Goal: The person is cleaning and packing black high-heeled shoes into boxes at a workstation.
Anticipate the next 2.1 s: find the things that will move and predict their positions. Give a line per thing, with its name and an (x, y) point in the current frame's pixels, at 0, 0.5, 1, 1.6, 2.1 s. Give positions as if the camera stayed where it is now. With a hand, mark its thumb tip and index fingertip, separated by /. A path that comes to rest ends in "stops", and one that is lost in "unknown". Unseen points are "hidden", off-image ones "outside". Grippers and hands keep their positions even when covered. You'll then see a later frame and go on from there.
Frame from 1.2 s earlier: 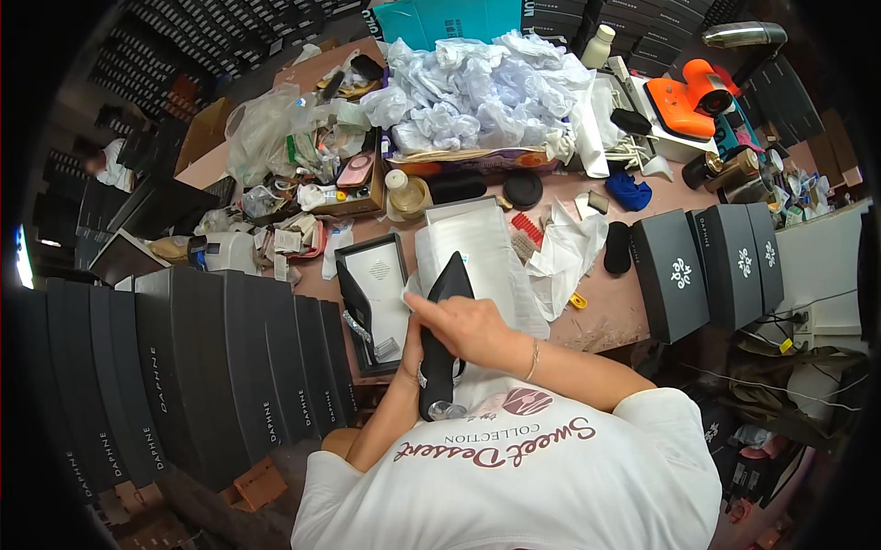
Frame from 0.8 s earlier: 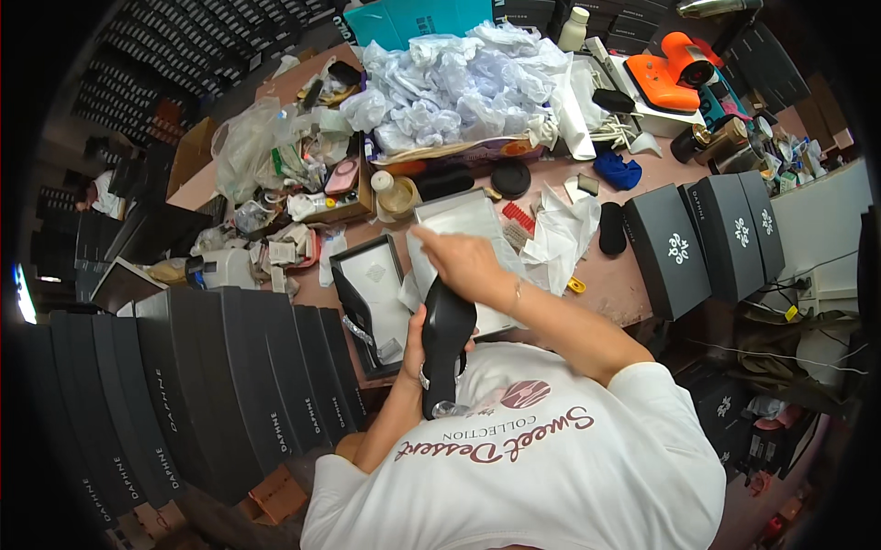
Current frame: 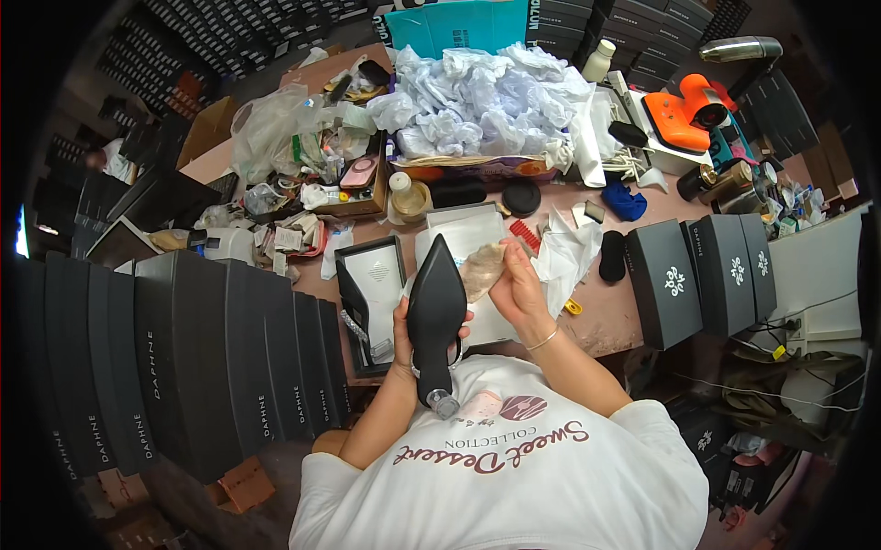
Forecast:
black high-heeled shoe with clear heel: (435, 316) (434, 315) (447, 287) (461, 283) (453, 302)
pale yellowish crepe rubber piece: (482, 269) (484, 304) (521, 276) (556, 248) (556, 248)
dark-stained crepe rubber piece: (524, 249) (524, 249) (517, 246) (509, 241) (506, 289)
left hand: (396, 294)/(456, 292) (405, 289)/(451, 294) (423, 263)/(462, 267) (434, 258)/(477, 253) (433, 277)/(473, 279)
right hand: (513, 246)/(501, 244) (493, 311)/(478, 302) (504, 216)/(499, 198) (521, 251)/(509, 241) (498, 274)/(498, 282)

